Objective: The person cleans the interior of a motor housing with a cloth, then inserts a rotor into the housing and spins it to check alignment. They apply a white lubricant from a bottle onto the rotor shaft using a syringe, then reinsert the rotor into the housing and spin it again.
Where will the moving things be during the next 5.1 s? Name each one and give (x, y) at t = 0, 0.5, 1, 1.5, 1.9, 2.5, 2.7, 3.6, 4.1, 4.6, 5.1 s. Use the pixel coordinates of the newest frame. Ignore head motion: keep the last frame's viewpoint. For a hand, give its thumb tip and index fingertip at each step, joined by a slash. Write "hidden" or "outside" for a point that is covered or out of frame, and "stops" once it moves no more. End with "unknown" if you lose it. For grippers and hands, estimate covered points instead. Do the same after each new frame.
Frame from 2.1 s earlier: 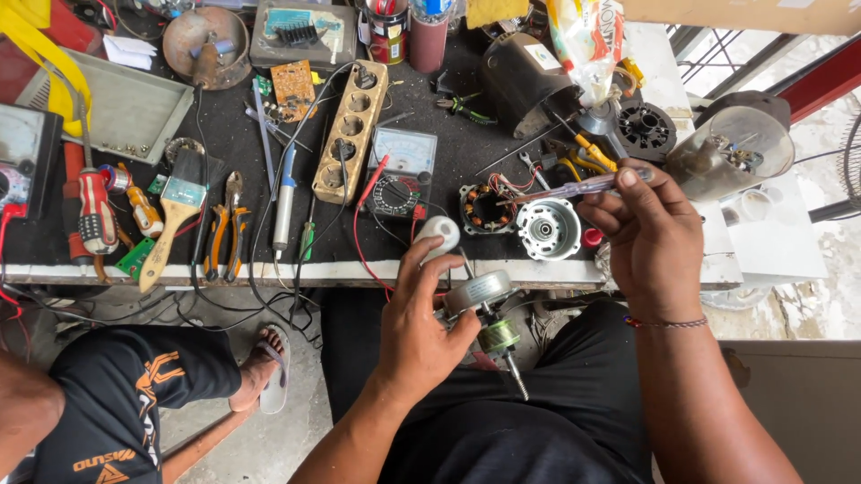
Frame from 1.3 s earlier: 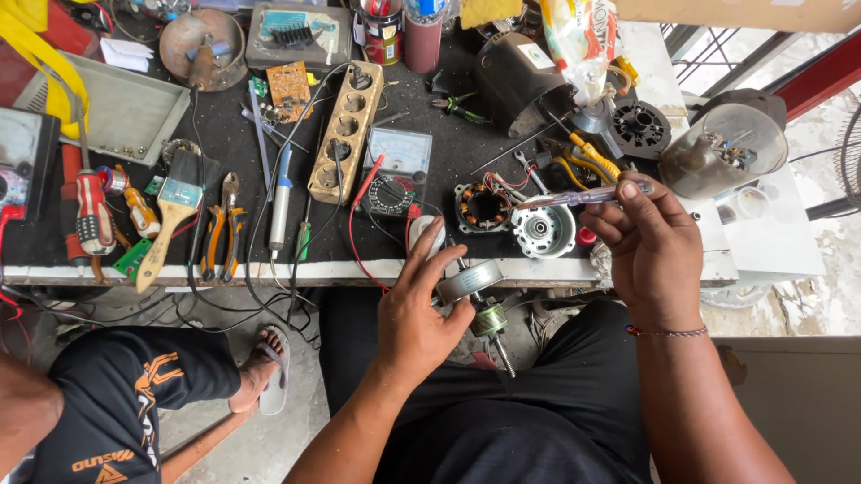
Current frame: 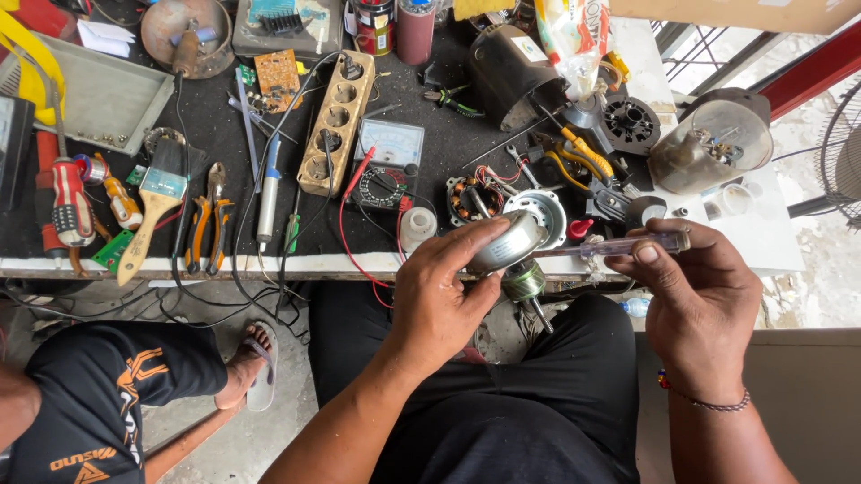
clear-handled tester screwdriver: (613, 247) (617, 251) (602, 205) (440, 200) (425, 208) (537, 176) (600, 180) (604, 202) (589, 210) (582, 204) (620, 187)
silver motor housing with rotor and shaft: (510, 253) (510, 255) (404, 275) (358, 304) (358, 279) (401, 249) (426, 237) (476, 232) (475, 230) (469, 228) (459, 234)
left hand: (495, 269)/(504, 222) (495, 276)/(506, 227) (379, 300)/(387, 245) (344, 326)/(338, 281) (347, 297)/(340, 256) (392, 268)/(385, 221) (420, 255)/(409, 206) (468, 254)/(463, 202) (461, 253)/(460, 199) (456, 257)/(454, 199) (445, 259)/(441, 204)
right hand: (645, 250)/(653, 229) (649, 256)/(658, 236) (644, 200)/(651, 183) (431, 208)/(444, 186) (409, 222)/(419, 199) (565, 166)/(578, 151) (647, 162)/(650, 158) (639, 197)/(645, 173) (628, 203)/(629, 179) (625, 193)/(618, 172) (679, 180)/(669, 167)

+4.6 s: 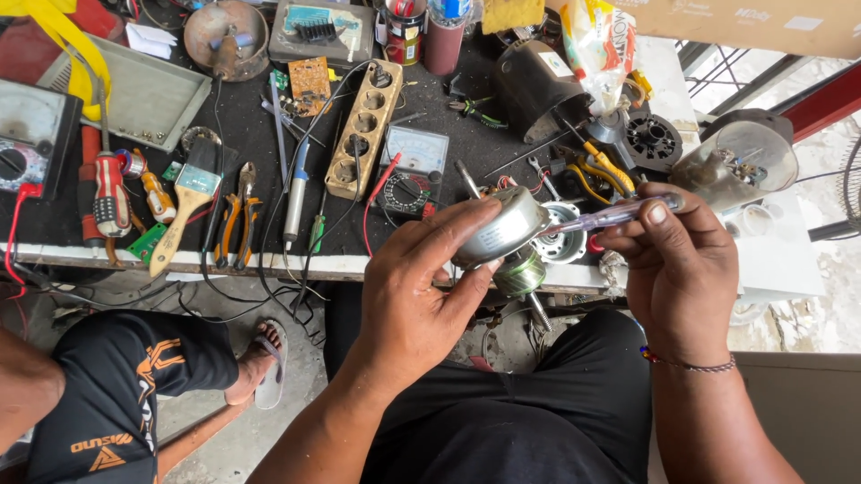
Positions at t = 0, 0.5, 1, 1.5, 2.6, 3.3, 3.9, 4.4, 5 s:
clear-handled tester screwdriver: (609, 216) (646, 202) (667, 200) (653, 202) stops
silver motor housing with rotor and shaft: (504, 235) (495, 240) (490, 249) (505, 258) (584, 291) (584, 302) (578, 299) (580, 306) (584, 315)
left hand: (489, 262)/(493, 206) (478, 264)/(479, 211) (469, 271)/(470, 224) (487, 284)/(486, 234) (577, 349)/(553, 247) (582, 350)/(554, 266) (573, 348)/(543, 261) (578, 352)/(552, 270) (580, 361)/(550, 277)
right hand: (654, 208)/(647, 187) (708, 197)/(697, 183) (669, 212)/(685, 212) (658, 219)/(675, 214) (602, 322)/(587, 262) (614, 348)/(605, 258) (586, 336)/(588, 264) (588, 340)/(580, 280) (585, 350)/(597, 239)

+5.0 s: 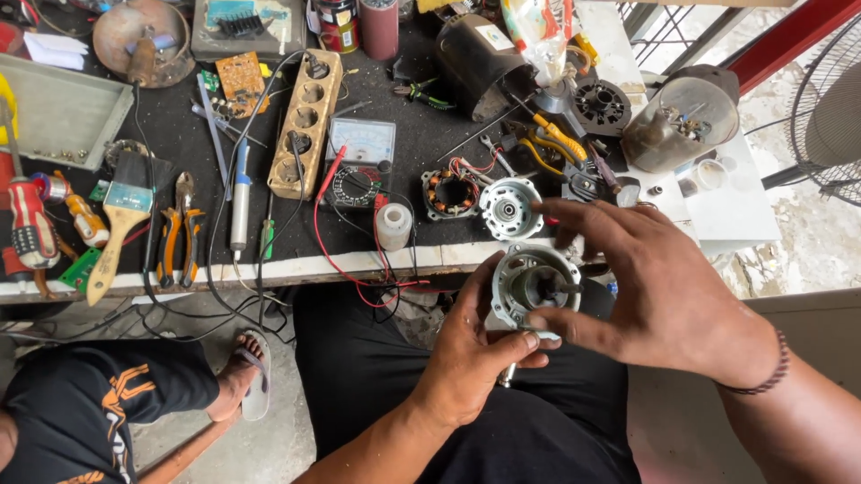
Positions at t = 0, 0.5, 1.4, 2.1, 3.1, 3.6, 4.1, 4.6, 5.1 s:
small white plastic bottle: (393, 227) (393, 227) (393, 227) (408, 179) (420, 117) stops
silver motor housing with rotor and shaft: (535, 288) (533, 288) (479, 307) (414, 326) (415, 308) (418, 319) (401, 318) (407, 313) (420, 319)
silver motor end cap: (511, 210) (511, 210) (511, 210) hidden (506, 202) (511, 201) (369, 159) stops
left hand: (537, 334)/(504, 253) (534, 334)/(501, 254) (482, 347)/(454, 273) (416, 367)/(391, 299) (417, 345)/(389, 281) (422, 359)/(390, 291) (405, 358)/(378, 292) (408, 349)/(384, 291) (421, 356)/(396, 292)
right hand: (535, 324)/(536, 209) (542, 333)/(536, 236) (526, 239)/(525, 183) (415, 205)/(416, 153) (511, 196)/(500, 167) (519, 177)/(514, 163) (399, 151)/(397, 147) (456, 215)/(464, 160) (456, 225)/(423, 165)

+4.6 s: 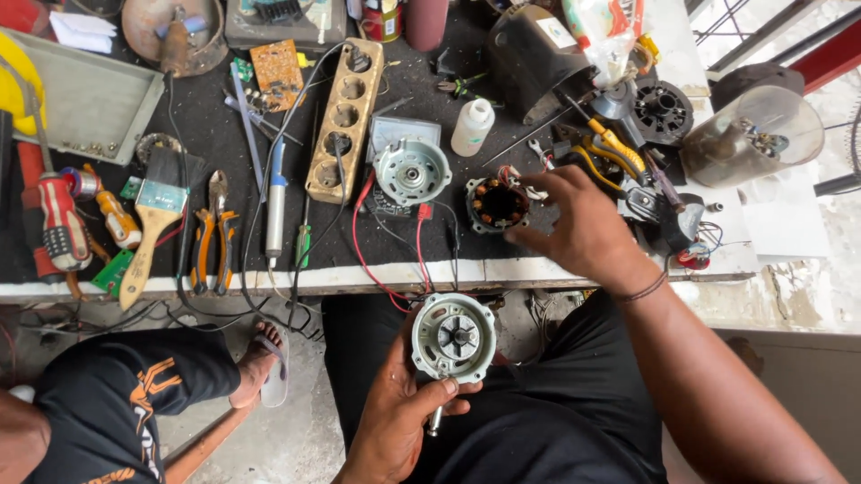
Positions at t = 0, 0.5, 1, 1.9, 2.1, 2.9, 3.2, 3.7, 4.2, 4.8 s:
silver motor housing with rotor and shaft: (453, 339) (468, 346) (472, 344) (466, 349) (463, 352) (477, 345) (497, 324) (532, 259) (543, 239) (557, 241)
stator with copper windings and wires: (498, 206) (492, 208) (501, 222) (505, 217) (505, 217) (505, 219) (531, 211) (602, 190) (598, 184) (588, 210)
yellow and black pliers: (596, 159) (596, 159) (596, 159) (562, 122) (519, 140) stops
left hand: (458, 380)/(428, 311) (472, 389)/(441, 313) (476, 387)/(443, 309) (470, 396)/(440, 318) (467, 400)/(440, 320) (482, 388)/(452, 311) (499, 366)/(478, 295) (530, 292)/(506, 225) (547, 258)/(531, 212) (567, 263)/(533, 208)
right hand: (508, 234)/(519, 174) (502, 239)/(469, 175) (520, 254)/(470, 192) (537, 128)/(550, 123) (501, 156)/(527, 139) (485, 246)/(526, 170) (536, 227)/(545, 172) (623, 205)/(595, 145) (624, 210)/(609, 136) (591, 246)/(610, 152)

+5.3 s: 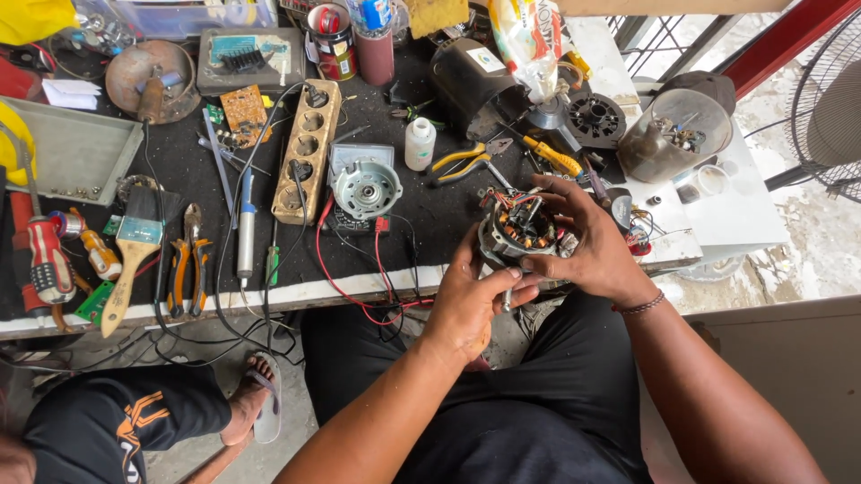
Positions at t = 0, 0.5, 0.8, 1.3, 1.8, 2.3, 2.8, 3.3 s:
silver motor housing with rotor and shaft: (509, 249) (514, 257) (515, 258) (515, 261) (515, 262) (517, 266) (510, 277) (509, 285)
stator with copper windings and wires: (523, 227) (525, 237) (526, 239) (525, 245) (523, 248) (523, 253) (512, 268) (510, 277)
left hand: (522, 272)/(485, 223) (527, 282)/(485, 235) (526, 287)/(491, 238) (527, 287)/(490, 237) (525, 289)/(492, 240) (488, 266)/(495, 244) (506, 277)/(495, 258) (502, 290)/(498, 263)
right hand: (523, 267)/(535, 178) (525, 280)/(535, 184) (527, 285)/(533, 190) (528, 286)/(531, 198) (527, 295)/(527, 201) (530, 297)/(526, 199) (520, 313)/(515, 218) (544, 286)/(541, 255)

